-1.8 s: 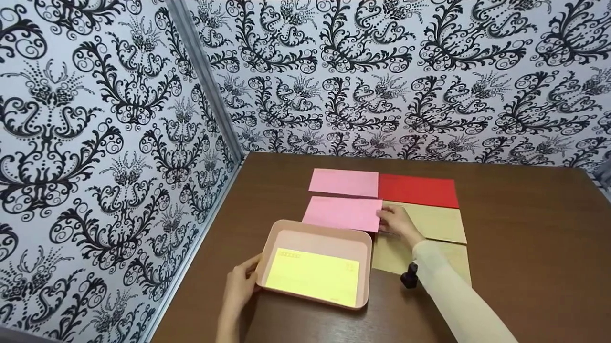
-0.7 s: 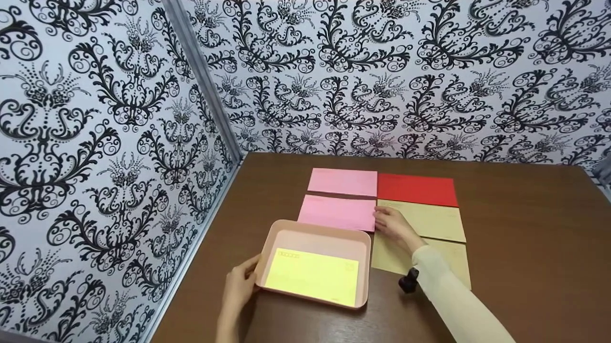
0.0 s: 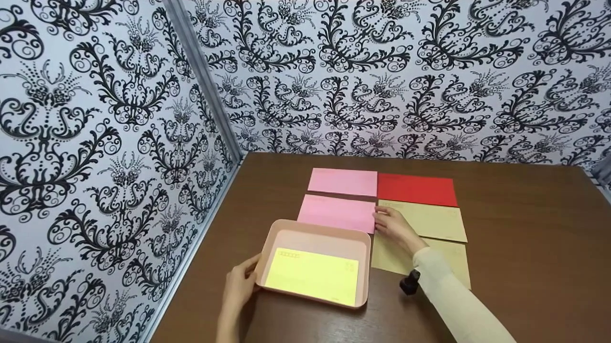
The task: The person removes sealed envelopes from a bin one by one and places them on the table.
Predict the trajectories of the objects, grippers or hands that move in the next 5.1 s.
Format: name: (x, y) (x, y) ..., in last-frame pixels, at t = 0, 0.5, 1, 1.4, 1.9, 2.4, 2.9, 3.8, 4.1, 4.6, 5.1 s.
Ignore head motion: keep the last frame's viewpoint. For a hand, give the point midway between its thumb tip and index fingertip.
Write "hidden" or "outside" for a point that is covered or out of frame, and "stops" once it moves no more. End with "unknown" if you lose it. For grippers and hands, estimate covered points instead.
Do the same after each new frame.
right hand: (377, 215) (377, 216) (375, 216) (372, 218) (367, 220) (355, 234) (345, 246) (340, 255) (337, 252) (341, 251) (350, 264)

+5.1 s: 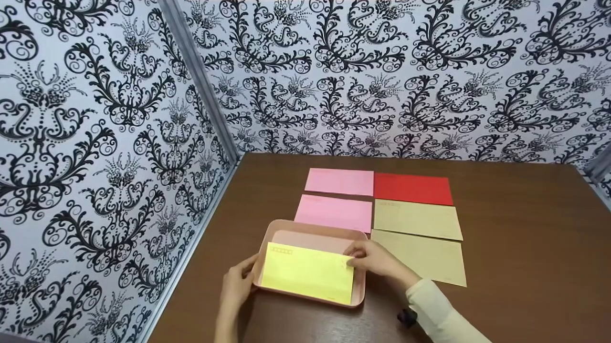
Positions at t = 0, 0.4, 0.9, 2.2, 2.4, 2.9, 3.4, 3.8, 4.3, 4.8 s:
yellow envelope: (308, 272) (308, 274) (306, 273) (330, 252) (335, 251) (352, 247) (367, 242) (385, 238) (403, 237) (419, 240)
right hand: (347, 263) (351, 275) (355, 275) (371, 244) (377, 244) (394, 243) (411, 240) (428, 238) (448, 239) (465, 243)

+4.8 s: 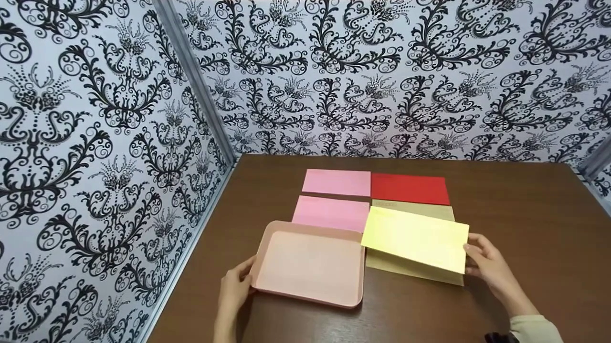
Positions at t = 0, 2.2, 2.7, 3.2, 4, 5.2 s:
yellow envelope: (416, 239) hidden hidden hidden (418, 297) (418, 297)

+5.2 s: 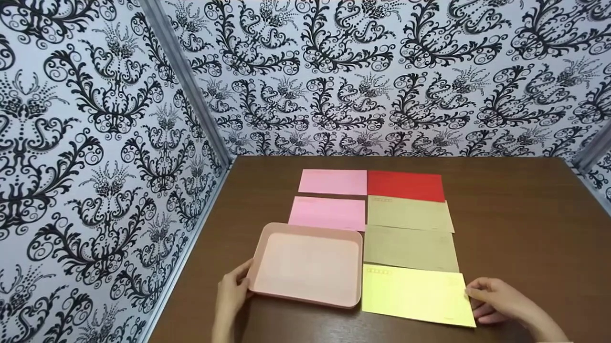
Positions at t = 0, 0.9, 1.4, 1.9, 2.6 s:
right hand: (468, 296) (457, 255) (443, 219) (436, 214) (420, 212)

